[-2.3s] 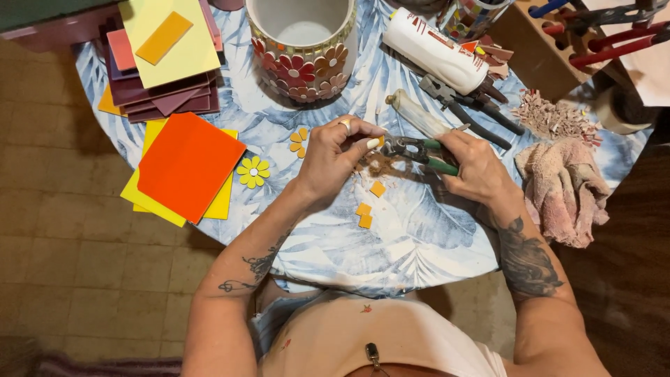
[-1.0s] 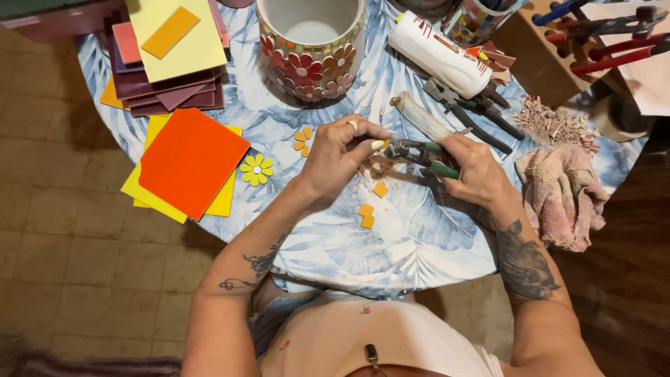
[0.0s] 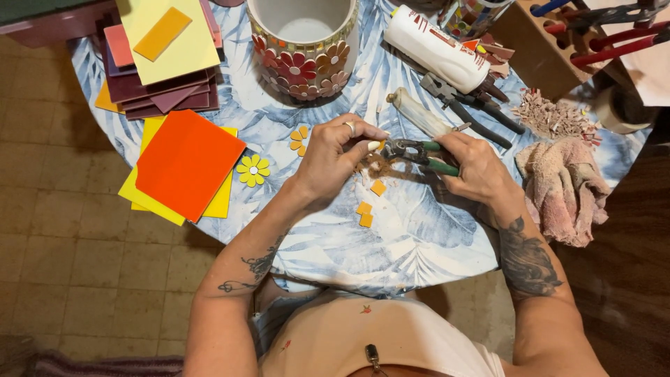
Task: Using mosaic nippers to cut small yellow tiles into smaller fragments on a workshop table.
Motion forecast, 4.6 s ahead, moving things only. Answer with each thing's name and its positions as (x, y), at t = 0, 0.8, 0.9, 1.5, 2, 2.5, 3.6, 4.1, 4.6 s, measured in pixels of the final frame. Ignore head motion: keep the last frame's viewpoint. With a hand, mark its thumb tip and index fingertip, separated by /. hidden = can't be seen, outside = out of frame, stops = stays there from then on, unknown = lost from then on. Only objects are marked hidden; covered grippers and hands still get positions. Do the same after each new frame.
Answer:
green-handled mosaic nippers: (420, 152) (420, 151) (420, 152) (421, 151) (421, 152) (425, 151) (415, 138) (421, 148) (418, 149)
small orange-yellow tile piece: (380, 146) (381, 141) (381, 142) (382, 144) (382, 145) (386, 138) (373, 129) (383, 139) (383, 140)
left hand: (372, 142)/(384, 137) (377, 140)/(380, 132) (378, 139)/(381, 132) (379, 140)/(381, 131) (379, 140)/(383, 132) (371, 128)/(381, 127) (366, 127)/(365, 146) (379, 136)/(376, 152) (378, 136)/(376, 150)
right hand: (431, 165)/(432, 147) (431, 163)/(433, 149) (432, 165)/(432, 149) (432, 165)/(432, 145) (432, 164)/(434, 149) (438, 164)/(438, 153) (429, 150)/(432, 144) (433, 156)/(431, 140) (433, 156)/(430, 137)

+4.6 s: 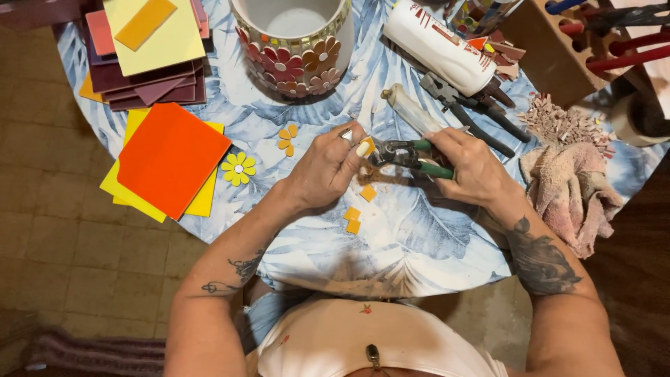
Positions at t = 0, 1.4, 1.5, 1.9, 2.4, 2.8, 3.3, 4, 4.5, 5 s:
right hand: (426, 163)/(424, 142) (426, 164)/(425, 151) (431, 161)/(431, 157) (426, 166)/(426, 149) (425, 170)/(423, 148) (425, 168)/(423, 148) (425, 165)/(425, 151) (426, 162)/(427, 150) (432, 163)/(436, 162) (426, 162)/(426, 145)

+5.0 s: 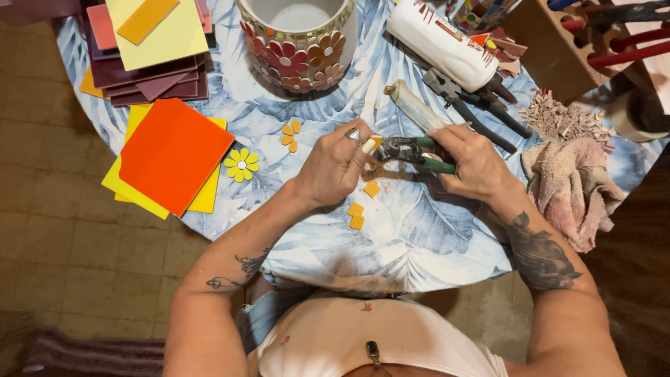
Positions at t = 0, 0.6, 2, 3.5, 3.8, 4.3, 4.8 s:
right hand: (429, 157)/(429, 141) (431, 156)/(433, 153) (427, 158)/(429, 144) (430, 159)/(429, 142) (428, 160)/(428, 149) (428, 155)/(428, 143) (433, 160)/(438, 156)

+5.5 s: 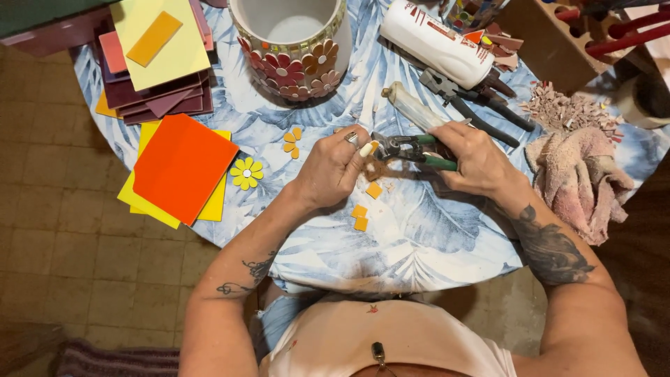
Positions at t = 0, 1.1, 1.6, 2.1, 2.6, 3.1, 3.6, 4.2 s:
right hand: (430, 157)/(429, 138) (428, 156)/(429, 142) (428, 157)/(430, 144) (431, 156)/(436, 152) (429, 159)/(426, 140) (427, 159)/(427, 146) (431, 159)/(437, 153) (417, 162)/(418, 140)

